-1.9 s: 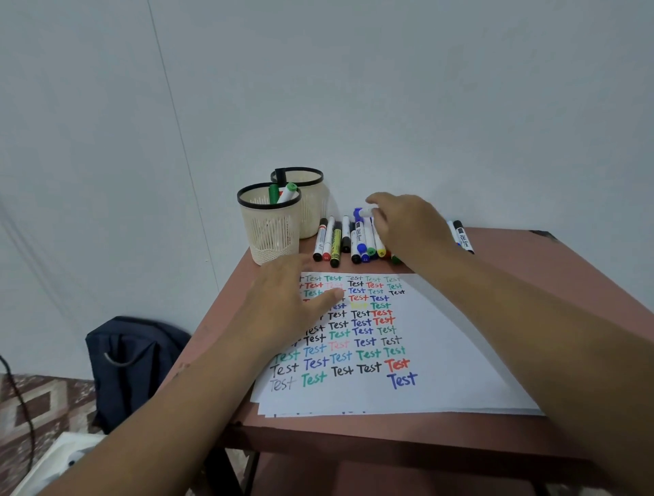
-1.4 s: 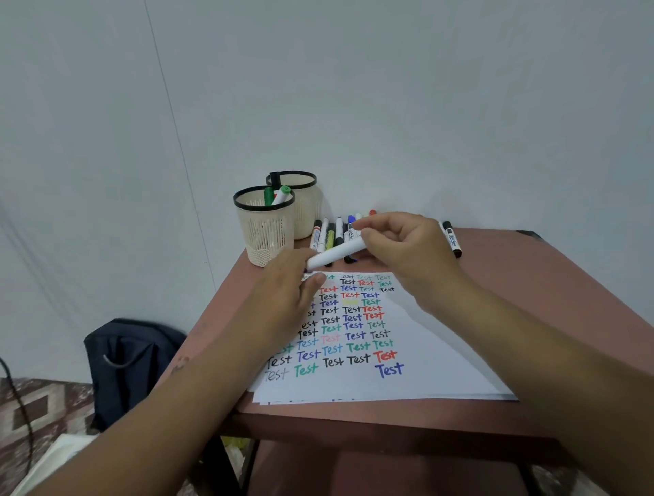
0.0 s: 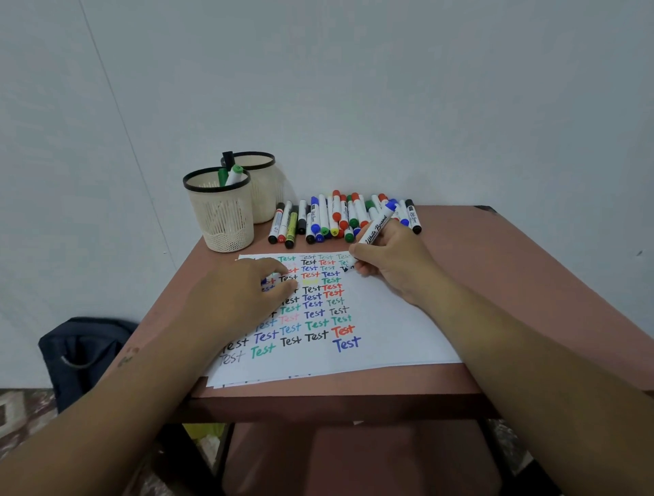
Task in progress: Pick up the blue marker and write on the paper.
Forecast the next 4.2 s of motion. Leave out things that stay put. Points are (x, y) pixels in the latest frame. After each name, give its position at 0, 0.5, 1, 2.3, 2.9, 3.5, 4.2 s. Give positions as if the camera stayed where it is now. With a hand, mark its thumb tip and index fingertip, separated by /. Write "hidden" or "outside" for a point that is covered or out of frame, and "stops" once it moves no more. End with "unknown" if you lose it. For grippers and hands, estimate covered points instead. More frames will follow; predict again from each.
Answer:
white marker with blue cap: (372, 233) (372, 233) (375, 230) (377, 230) stops
right hand: (351, 250)/(358, 240) (351, 250)/(358, 241) (355, 250)/(361, 241) (356, 250)/(361, 241) (362, 247)/(366, 237) stops

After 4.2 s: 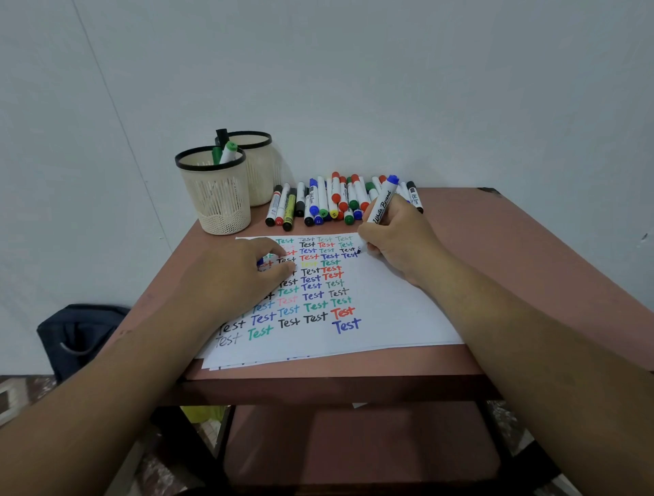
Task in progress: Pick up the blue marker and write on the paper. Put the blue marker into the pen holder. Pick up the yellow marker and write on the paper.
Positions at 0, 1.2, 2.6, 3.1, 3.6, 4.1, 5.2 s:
white marker with blue cap: (380, 206) (333, 226) (284, 144) (238, 112) (233, 153) stops
white marker with blue cap: (314, 197) (314, 197) (314, 197) (314, 197) (314, 197) (314, 191) (277, 197)
left hand: (296, 257)/(287, 248) (285, 251)/(291, 248) (287, 251)/(263, 238) (288, 251)/(261, 228) (287, 251)/(261, 235) (287, 252)/(262, 235) (270, 226)/(272, 223)
right hand: (362, 231)/(366, 221) (339, 229)/(348, 212) (290, 161)/(266, 94) (240, 122)/(239, 68) (301, 188)/(269, 188) (307, 212)/(305, 197) (316, 177)/(298, 192)

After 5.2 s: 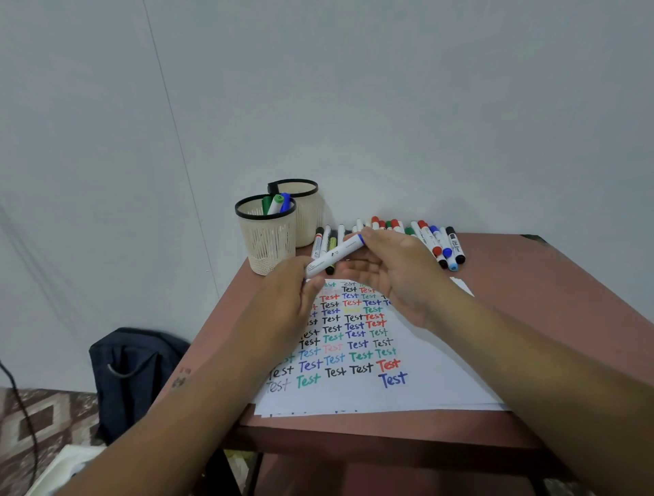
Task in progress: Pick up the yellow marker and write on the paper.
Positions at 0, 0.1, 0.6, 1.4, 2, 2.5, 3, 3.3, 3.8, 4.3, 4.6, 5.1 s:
white marker with blue cap: (334, 256) (334, 257) (371, 255) (426, 271) (428, 269) (426, 270) (432, 268) stops
left hand: (320, 275)/(320, 271) (318, 274)/(313, 284) (340, 286)/(316, 250) (351, 308)/(337, 289) stops
right hand: (364, 230)/(346, 244) (359, 231)/(343, 246) (382, 238)/(375, 241) (390, 284)/(400, 277) (392, 285)/(399, 278) (389, 284)/(396, 278) (397, 281)/(403, 275) stops

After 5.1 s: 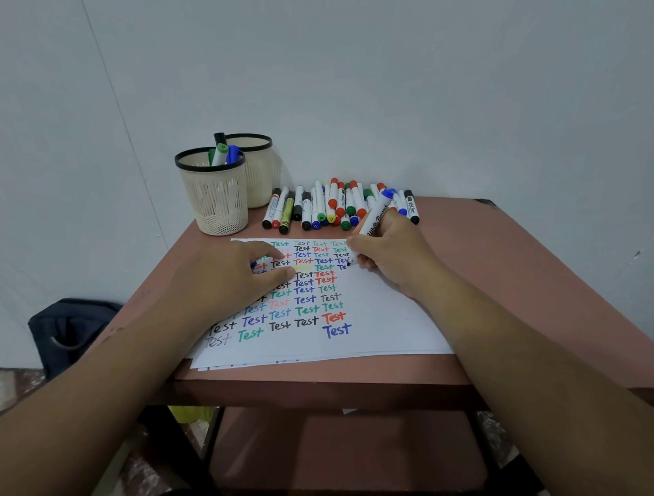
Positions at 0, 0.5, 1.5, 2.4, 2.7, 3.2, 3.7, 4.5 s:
white marker with blue cap: (373, 218) (376, 217) (376, 217) (342, 229) (334, 237) (321, 246) (317, 248) (250, 91)
left hand: (298, 262)/(286, 247) (298, 263)/(285, 247) (299, 262)/(285, 248) (278, 253)/(281, 245) (283, 257)/(286, 247) (281, 256)/(284, 254) (279, 253)/(282, 255) (288, 260)/(264, 230)
right hand: (352, 241)/(358, 235) (354, 239)/(360, 233) (356, 240)/(360, 234) (341, 235)/(339, 224) (336, 244)/(333, 232) (321, 256)/(318, 240) (317, 256)/(314, 238) (249, 113)/(256, 33)

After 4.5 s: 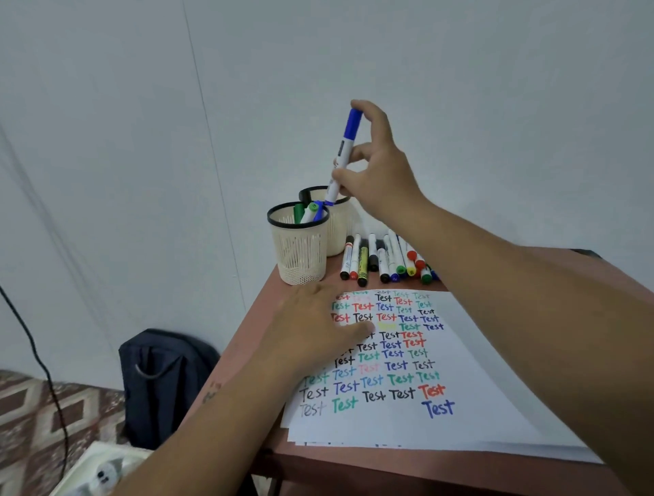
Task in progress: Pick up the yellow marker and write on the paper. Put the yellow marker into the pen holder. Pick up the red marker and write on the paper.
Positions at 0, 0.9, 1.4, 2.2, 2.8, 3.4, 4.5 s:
white marker with blue cap: (343, 155) (323, 207) stops
yellow marker with black cap: (363, 263) (363, 264) (374, 252) (389, 269) (471, 283) (472, 285) (476, 284)
left hand: (374, 320)/(345, 284) (366, 318)/(348, 292) (363, 299)/(342, 254) (372, 297)/(363, 277) (392, 329)/(385, 307) (391, 329)/(382, 308) (389, 330)/(379, 308)
right hand: (339, 174)/(353, 105) (377, 280)/(352, 274) (397, 236)/(394, 230) (404, 239)/(399, 247) (434, 302)/(451, 284) (437, 305)/(452, 287) (441, 305)/(456, 286)

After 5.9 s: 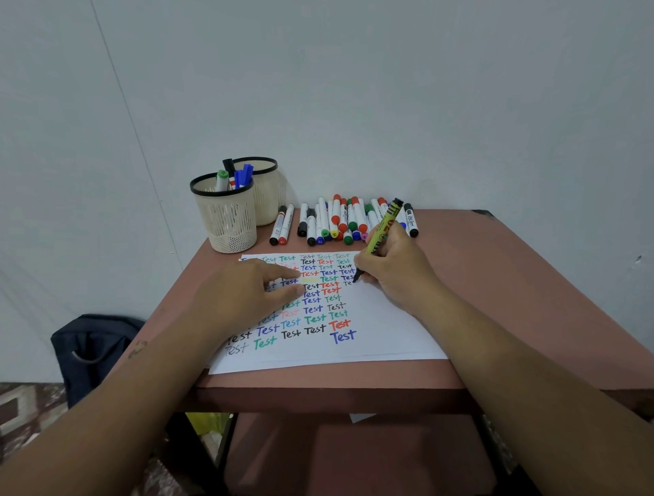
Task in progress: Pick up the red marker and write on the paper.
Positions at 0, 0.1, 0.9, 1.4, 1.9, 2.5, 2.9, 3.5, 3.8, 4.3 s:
yellow marker with black cap: (380, 235) (380, 235) (383, 235) (383, 234) (387, 229) (354, 251) (343, 259) (330, 265) (328, 258) (309, 199)
left hand: (305, 281)/(301, 264) (306, 281)/(302, 264) (306, 280)/(301, 264) (306, 281)/(302, 264) (269, 273)/(275, 242) (286, 271)/(281, 258) (292, 273)/(291, 261) (288, 270)/(287, 262) (295, 268)/(289, 264) (278, 255)/(264, 240)
right hand: (357, 255)/(367, 241) (357, 255)/(368, 242) (362, 255)/(371, 242) (360, 255)/(370, 242) (357, 247)/(370, 233) (346, 265)/(343, 249) (339, 271)/(333, 255) (326, 276)/(320, 261) (330, 263)/(343, 251) (323, 210)/(319, 201)

